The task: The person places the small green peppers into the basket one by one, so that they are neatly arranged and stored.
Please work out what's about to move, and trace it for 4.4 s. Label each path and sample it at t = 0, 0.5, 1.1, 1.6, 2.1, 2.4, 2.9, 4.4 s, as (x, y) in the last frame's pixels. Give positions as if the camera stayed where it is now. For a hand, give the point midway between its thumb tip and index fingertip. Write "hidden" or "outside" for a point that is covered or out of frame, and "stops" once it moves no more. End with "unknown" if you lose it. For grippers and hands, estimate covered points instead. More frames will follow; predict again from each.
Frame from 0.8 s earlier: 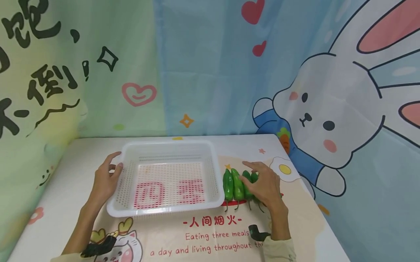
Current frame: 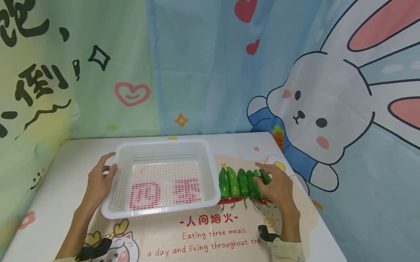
right hand: (259, 170) (269, 173) (270, 177) (269, 179) (268, 180) (267, 180) (267, 180) (266, 173)

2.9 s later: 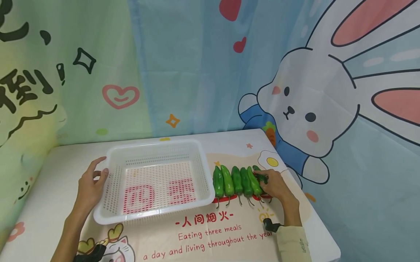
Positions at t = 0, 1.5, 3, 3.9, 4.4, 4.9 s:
dark green pepper: (261, 175) (259, 169) (239, 165) (224, 164) (215, 165) (208, 163)
right hand: (261, 176) (259, 170) (240, 167) (225, 166) (216, 165) (209, 164)

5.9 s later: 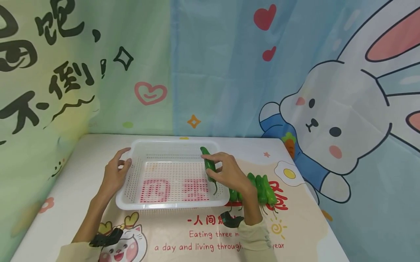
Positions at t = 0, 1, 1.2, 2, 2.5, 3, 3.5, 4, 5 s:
dark green pepper: (209, 164) (192, 165) (187, 166) (173, 171) (165, 173) (157, 174) (150, 176) (145, 178) (141, 182)
right hand: (209, 163) (192, 162) (188, 163) (174, 167) (166, 169) (158, 169) (151, 171) (146, 171) (147, 173)

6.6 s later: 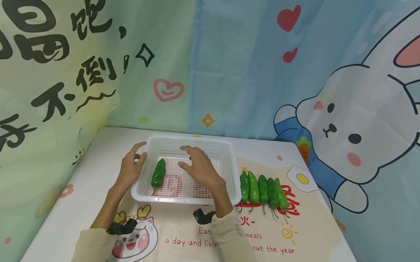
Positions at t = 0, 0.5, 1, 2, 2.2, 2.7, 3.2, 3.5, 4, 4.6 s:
right hand: (186, 155) (201, 152) (211, 152) (241, 160) (249, 164) (267, 174) (279, 182) (280, 186) (282, 191) (282, 192)

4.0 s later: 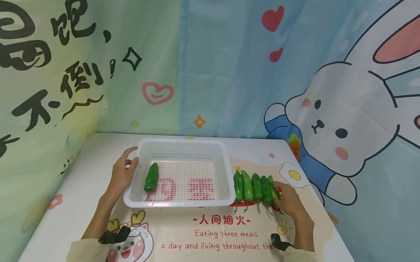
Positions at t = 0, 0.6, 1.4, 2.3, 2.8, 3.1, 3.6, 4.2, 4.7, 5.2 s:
light green pepper: (274, 190) (274, 189) (275, 189) (277, 190) (278, 189) (278, 188) (279, 187) (279, 186) (277, 178) (270, 170)
right hand: (275, 188) (275, 189) (274, 190) (275, 190) (277, 189) (278, 189) (279, 189) (280, 186) (278, 180) (272, 172)

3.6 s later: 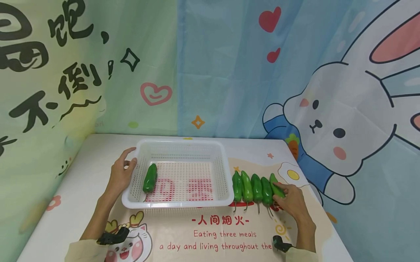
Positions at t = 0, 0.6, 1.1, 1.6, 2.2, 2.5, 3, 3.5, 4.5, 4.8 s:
light green pepper: (277, 187) (277, 186) (275, 178) (268, 170) (255, 165) (251, 163) (241, 159) (232, 159) (214, 159) (207, 161)
right hand: (278, 188) (278, 186) (277, 180) (270, 172) (258, 167) (254, 165) (244, 161) (235, 160) (219, 161) (212, 163)

